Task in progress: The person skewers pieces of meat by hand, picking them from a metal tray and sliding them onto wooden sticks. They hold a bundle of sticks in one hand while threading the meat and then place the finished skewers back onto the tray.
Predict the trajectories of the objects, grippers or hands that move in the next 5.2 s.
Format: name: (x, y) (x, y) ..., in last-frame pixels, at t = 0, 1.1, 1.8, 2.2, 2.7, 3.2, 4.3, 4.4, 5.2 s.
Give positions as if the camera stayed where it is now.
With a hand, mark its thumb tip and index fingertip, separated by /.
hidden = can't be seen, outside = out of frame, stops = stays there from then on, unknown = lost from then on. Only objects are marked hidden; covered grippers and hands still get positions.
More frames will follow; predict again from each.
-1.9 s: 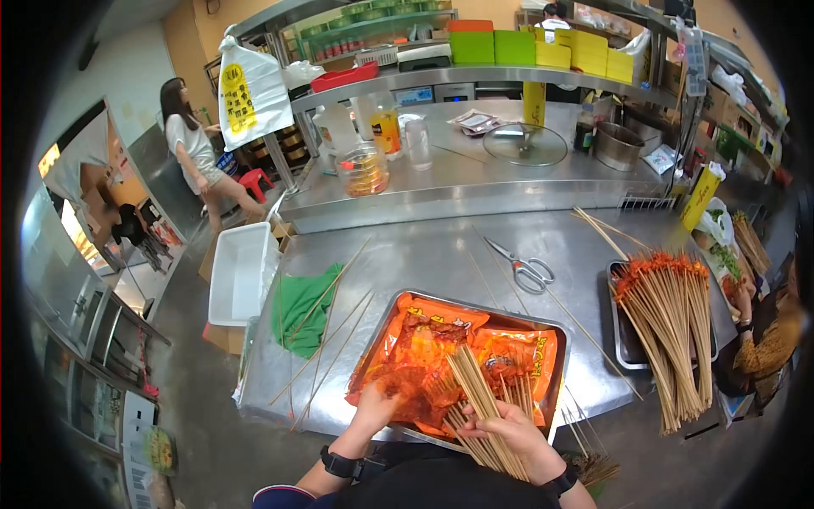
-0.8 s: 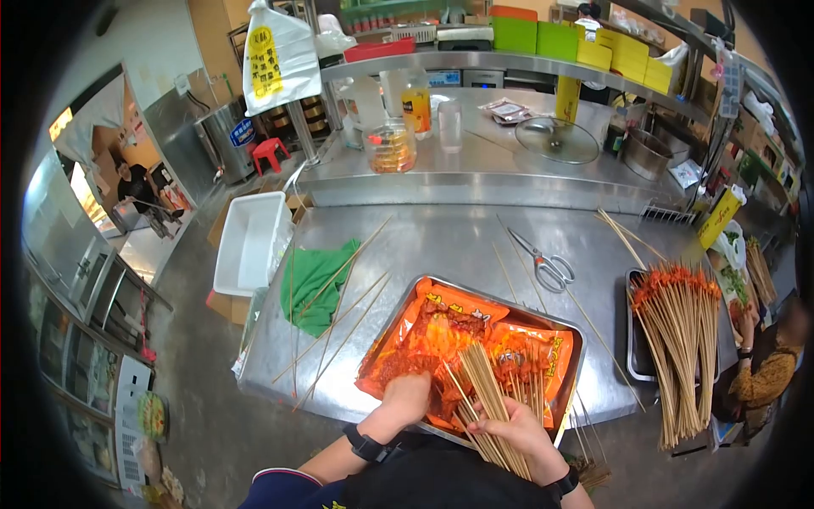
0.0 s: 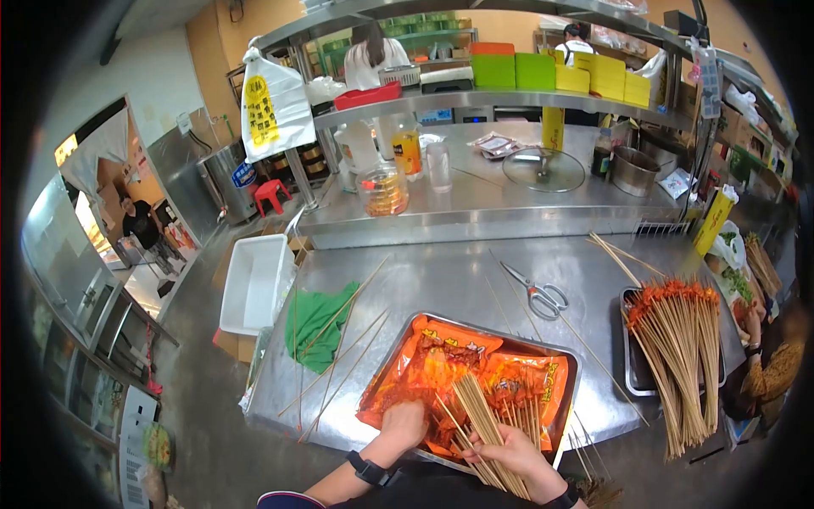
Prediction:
piece of red marinated meat: hidden (408, 392) hidden hidden (412, 400) (414, 394) (446, 418) (448, 418) hidden
left hand: (421, 421)/(416, 415) (404, 392)/(410, 385) (419, 414)/(418, 400) (412, 409)/(404, 396) (414, 401)/(417, 385) (409, 392)/(415, 386) (445, 416)/(447, 409) (448, 412)/(451, 405) (430, 404)/(428, 394)

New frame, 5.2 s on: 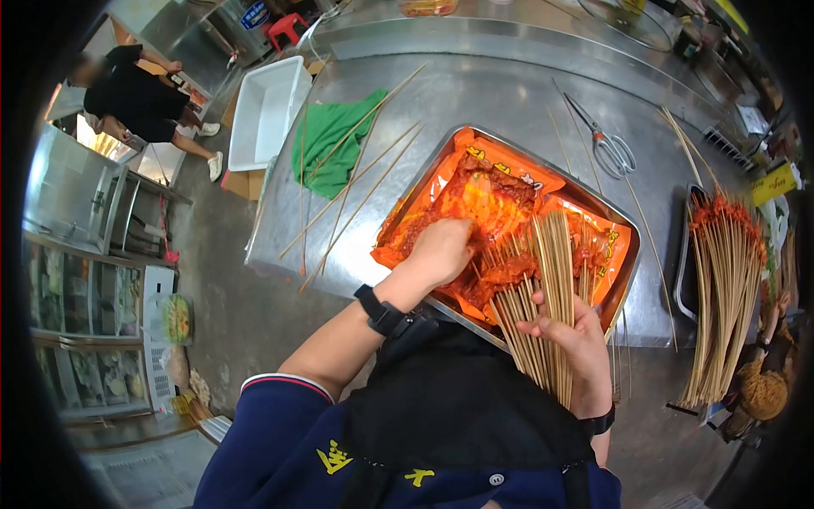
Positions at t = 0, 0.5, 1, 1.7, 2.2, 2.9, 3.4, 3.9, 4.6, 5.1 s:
bundle of wooden skewers: (560, 305) (552, 306) (532, 306) (533, 306) (540, 306) (566, 308) (529, 307) (528, 308) (530, 306) (540, 308)
piece of red marinated meat: hidden hidden (449, 235) (490, 267) (499, 272) hidden hidden hidden hidden hidden
piece of red marinated meat: hidden hidden hidden hidden hidden hidden (448, 243) (447, 236) (481, 273) (497, 272)
left hand: (467, 249)/(465, 234) (445, 250)/(434, 232) (444, 233)/(455, 219) (473, 268)/(485, 259) (489, 261)/(494, 262) (454, 274)/(455, 260) (448, 241)/(452, 221) (444, 231)/(454, 212) (464, 270)/(477, 266) (487, 262)/(493, 262)
right hand: (544, 319)/(537, 297) (528, 328)/(532, 308) (512, 329)/(511, 320) (513, 327)/(512, 317) (521, 324)/(523, 310) (555, 318)/(542, 296) (506, 338)/(508, 315) (505, 339)/(506, 321) (505, 334)/(506, 318) (523, 331)/(521, 310)

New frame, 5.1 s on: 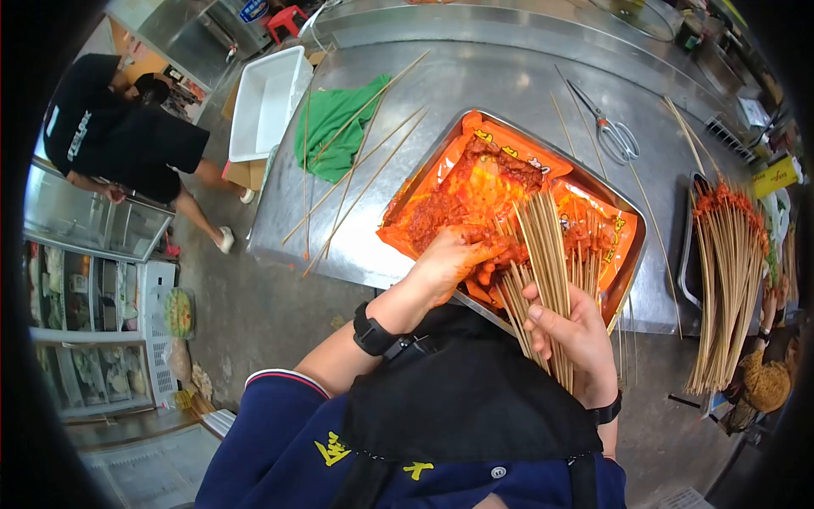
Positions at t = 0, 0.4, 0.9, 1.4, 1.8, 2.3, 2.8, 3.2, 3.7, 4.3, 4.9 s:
bundle of wooden skewers: (553, 288) (584, 285) (563, 284) (543, 286) (540, 285) (542, 286) (540, 286) (548, 284) (561, 282) (548, 280) (544, 283)
piece of red marinated meat: hidden hidden (434, 217) (459, 216) (465, 223) (472, 228) (465, 232) (504, 266) hidden hidden hidden
left hand: (499, 242)/(505, 242) (469, 264)/(459, 253) (448, 231)/(455, 216) (452, 216)/(463, 204) (455, 219)/(466, 207) (469, 225)/(474, 218) (467, 230)/(468, 222) (504, 261)/(507, 259) (437, 220)/(440, 209) (461, 229)/(451, 203) (452, 214)/(464, 203)
right hand: (537, 311)/(534, 290) (569, 292)/(561, 277) (554, 299)/(543, 280) (522, 313)/(522, 301) (522, 315)/(519, 303) (522, 311)/(520, 299) (520, 311)/(519, 299) (529, 307)/(528, 293) (540, 300)/(538, 287) (529, 305)/(527, 291) (523, 308)/(521, 296)

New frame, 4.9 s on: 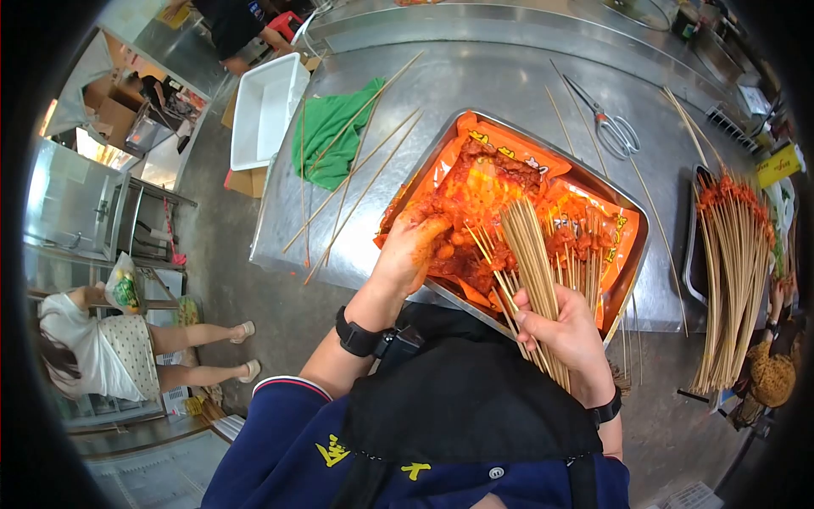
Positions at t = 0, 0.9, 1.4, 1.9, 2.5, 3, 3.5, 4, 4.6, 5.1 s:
bundle of wooden skewers: (541, 289) (540, 290) (543, 289) (557, 286) (544, 289) (533, 292) (537, 291) stops
piece of red marinated meat: (446, 218) (468, 232) (498, 259) hidden hidden hidden hidden hidden hidden hidden
piece of red marinated meat: hidden hidden hidden hidden hidden (446, 223) (459, 224) (461, 222) (466, 230) (495, 264)
left hand: (446, 221)/(458, 209) (456, 227)/(465, 212) (485, 257)/(494, 240) (468, 223)/(471, 212) (453, 236)/(451, 222) (436, 222)/(446, 205) (446, 218)/(457, 204) (448, 213)/(462, 199) (464, 235)/(471, 219) (481, 274)/(495, 262)
right hand: (520, 315)/(518, 302) (520, 316)/(518, 303) (523, 311)/(519, 297) (546, 301)/(527, 282) (535, 307)/(519, 288) (518, 313)/(509, 293) (520, 315)/(516, 298) (516, 324)/(517, 305) (516, 322)/(521, 304) (519, 316)/(522, 300)

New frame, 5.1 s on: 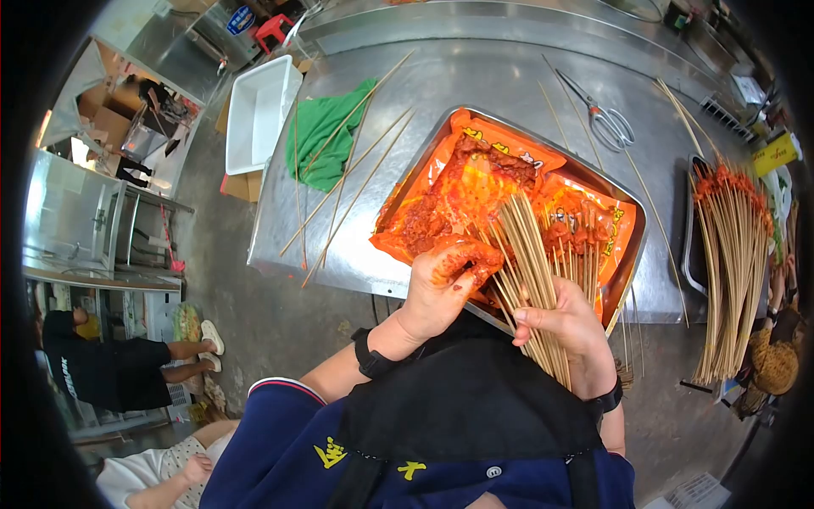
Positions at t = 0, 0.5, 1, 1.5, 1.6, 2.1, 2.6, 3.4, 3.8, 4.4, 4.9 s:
bundle of wooden skewers: (538, 284) (552, 282) (544, 281) (535, 283) (533, 283) (533, 286) (535, 282) (536, 284) (540, 282) (568, 282) (549, 285)
single wooden skewer: hidden hidden hidden (499, 284) (499, 287) (501, 290) (506, 291) (509, 299) (509, 294) hidden hidden
piece of red marinated meat: hidden hidden hidden (432, 221) (439, 221) (459, 231) (487, 257) (491, 265) (497, 257) hidden hidden
left hand: (477, 270)/(490, 258) (485, 255)/(489, 235) (438, 236)/(428, 224) (432, 219)/(441, 201) (432, 217)/(441, 205) (447, 226)/(456, 219) (480, 262)/(488, 253) (485, 264)/(492, 263) (490, 252)/(494, 252) (465, 242)/(460, 220) (442, 253)/(438, 245)
right hand: (517, 311)/(519, 295) (535, 294)/(528, 286) (530, 301)/(525, 285) (516, 310)/(514, 296) (514, 311)/(513, 297) (514, 313)/(511, 299) (516, 308)/(513, 295) (517, 311)/(515, 297) (532, 304)/(523, 287) (558, 290)/(546, 273) (536, 304)/(527, 285)

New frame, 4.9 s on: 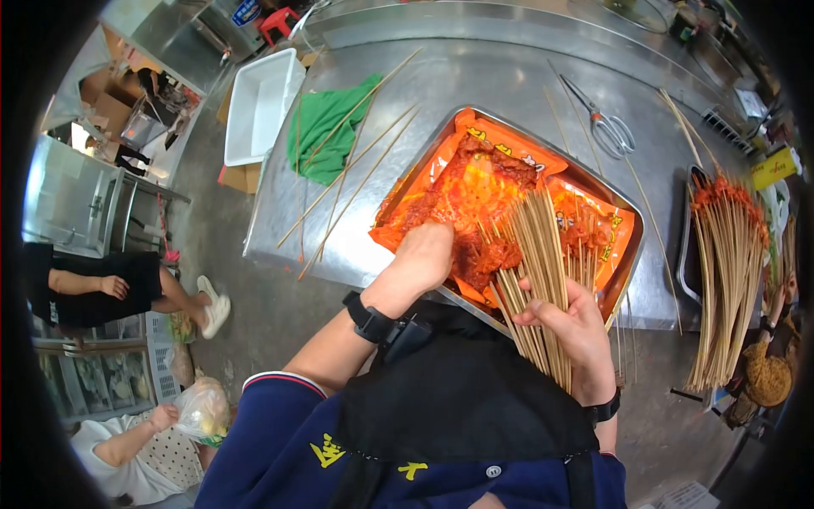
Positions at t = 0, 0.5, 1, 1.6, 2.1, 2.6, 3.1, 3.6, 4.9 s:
bundle of wooden skewers: (548, 285) (531, 288) (529, 290) (530, 288) (534, 287) (536, 289) (531, 291) (530, 292) (538, 285)
piece of red marinated meat: hidden (447, 216) (456, 227) (489, 261) hidden hidden hidden hidden hidden
left hand: (442, 251)/(437, 243) (435, 213)/(449, 201) (446, 222)/(455, 213) (479, 261)/(489, 258) (417, 209)/(422, 197) (433, 224)/(430, 214) (432, 217)/(446, 203) (442, 222)/(455, 210) (407, 226)/(408, 214)
right hand: (535, 304)/(526, 284) (510, 313)/(510, 297) (508, 315)/(508, 300) (511, 312)/(510, 296) (516, 312)/(514, 298) (519, 313)/(517, 301) (513, 317)/(512, 306) (512, 319)/(510, 308) (532, 299)/(516, 288)

